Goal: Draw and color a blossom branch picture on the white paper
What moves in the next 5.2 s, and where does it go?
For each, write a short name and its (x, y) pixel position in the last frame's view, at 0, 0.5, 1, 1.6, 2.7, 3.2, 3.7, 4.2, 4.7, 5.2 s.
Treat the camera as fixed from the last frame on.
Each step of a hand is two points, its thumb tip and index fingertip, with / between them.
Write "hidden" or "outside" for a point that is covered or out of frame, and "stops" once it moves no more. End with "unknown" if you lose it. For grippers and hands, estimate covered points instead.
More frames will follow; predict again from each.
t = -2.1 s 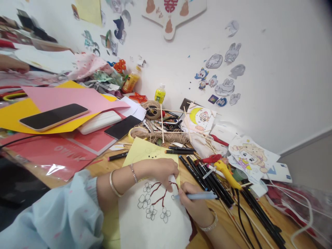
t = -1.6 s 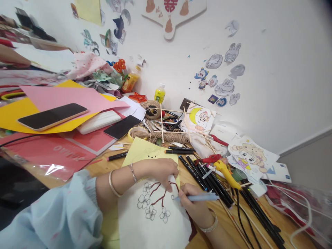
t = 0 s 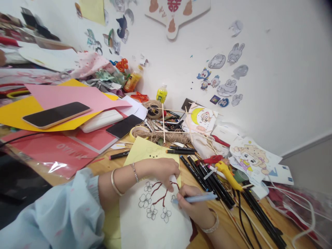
right hand: (178, 192)/(183, 205) (179, 193)/(184, 206) (181, 192)/(186, 204) (183, 189)/(190, 200) (181, 190)/(187, 202) (182, 190)/(189, 200) (183, 188)/(190, 198) (179, 195)/(186, 206) (177, 194)/(183, 208) (178, 195)/(186, 206)

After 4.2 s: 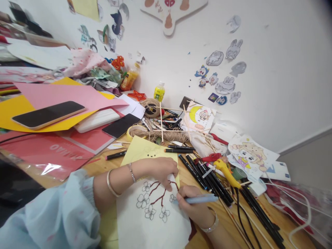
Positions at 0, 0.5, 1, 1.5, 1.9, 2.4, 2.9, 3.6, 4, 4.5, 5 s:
right hand: (177, 194)/(184, 205) (175, 193)/(182, 207) (177, 194)/(184, 206) (179, 194)/(187, 203) (180, 191)/(187, 202) (180, 191)/(187, 201) (180, 192)/(187, 202) (181, 192)/(189, 200) (181, 191)/(190, 201) (181, 190)/(190, 200) (179, 189)/(184, 202)

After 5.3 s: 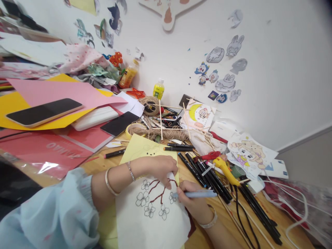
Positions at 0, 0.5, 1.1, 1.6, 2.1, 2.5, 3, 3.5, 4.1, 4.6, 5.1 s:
white paper with blossom branch drawing: (153, 214) (153, 214) (153, 214) (153, 214) (153, 214) (153, 214) (153, 214) (153, 214) (153, 214) (154, 204) (156, 175)
light blue pen: (196, 194) (196, 194) (197, 194) (197, 196) (196, 196) (195, 195) (195, 193) (197, 190) (198, 191) (240, 211) (206, 211)
left hand: (169, 190)/(173, 179) (169, 190)/(174, 179) (169, 190)/(174, 179) (169, 190)/(174, 179) (169, 190)/(175, 179) (169, 190)/(174, 179) (169, 190)/(175, 178) (169, 190)/(175, 179) (168, 189)/(174, 179) (161, 168)/(167, 171) (156, 146)/(167, 141)
right hand: (178, 187)/(183, 199) (179, 187)/(185, 198) (180, 187)/(186, 199) (180, 188)/(185, 200) (178, 190)/(183, 202) (178, 189)/(184, 201) (178, 190)/(185, 200) (180, 188)/(187, 198) (181, 187)/(188, 198) (194, 172)/(192, 176) (189, 174)/(180, 171)

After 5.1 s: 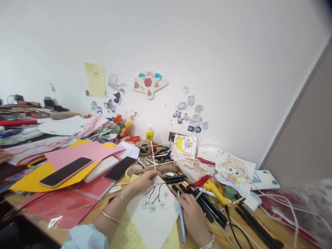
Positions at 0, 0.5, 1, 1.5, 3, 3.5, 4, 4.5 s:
white paper with blossom branch drawing: (154, 211) (145, 211) (153, 217) stops
black marker: hidden hidden hidden hidden hidden (193, 206) (184, 232) (196, 221)
black marker cap: hidden hidden hidden hidden hidden hidden (171, 232) (138, 183)
left hand: (153, 182)/(162, 176) (151, 188)/(157, 181) (158, 184)/(164, 181) (159, 183)/(166, 182) (164, 183)/(166, 181) (185, 209)/(182, 192) (169, 228)/(155, 220) (144, 189)/(138, 190)
right hand: (184, 204)/(176, 202) (198, 199)/(192, 199) (227, 188)/(222, 186) (208, 211)/(202, 207) (248, 216)/(244, 217) (193, 206)/(186, 200) (188, 237)/(182, 221) (191, 222)/(189, 215)

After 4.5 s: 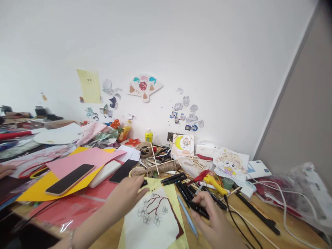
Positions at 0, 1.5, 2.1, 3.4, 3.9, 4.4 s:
white paper with blossom branch drawing: (151, 221) (151, 221) (153, 227) (153, 237) stops
black marker: (199, 210) hidden hidden (181, 198) (182, 197) (183, 196)
black marker cap: (144, 183) hidden (152, 190) (165, 192) stops

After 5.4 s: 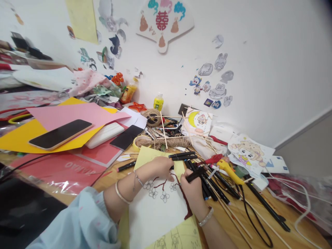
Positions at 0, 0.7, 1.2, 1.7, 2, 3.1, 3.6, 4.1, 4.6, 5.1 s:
white paper with blossom branch drawing: (156, 207) (158, 198) (159, 182) (164, 186) (164, 186) (164, 186) (170, 202) (164, 198) (163, 203) (163, 205)
black marker: (194, 175) (218, 178) (274, 232) (266, 236) (272, 241) hidden hidden (199, 208) (205, 194) (199, 197)
black marker cap: (172, 167) (171, 166) (162, 178) (152, 191) (152, 192) (149, 189) (152, 189) (177, 166) (173, 169) (173, 170)
left hand: (173, 182)/(169, 172) (170, 177)/(169, 170) (159, 211)/(162, 203) (154, 193)/(160, 180) (156, 193)/(159, 180) (155, 189)/(155, 178) (160, 185)/(153, 191) (177, 176)/(177, 172) (173, 177)/(170, 173) (173, 177)/(170, 173)
right hand: (183, 176)/(187, 182) (198, 172)/(201, 181) (236, 205)/(236, 221) (235, 211)/(233, 224) (239, 212)/(233, 217) unknown

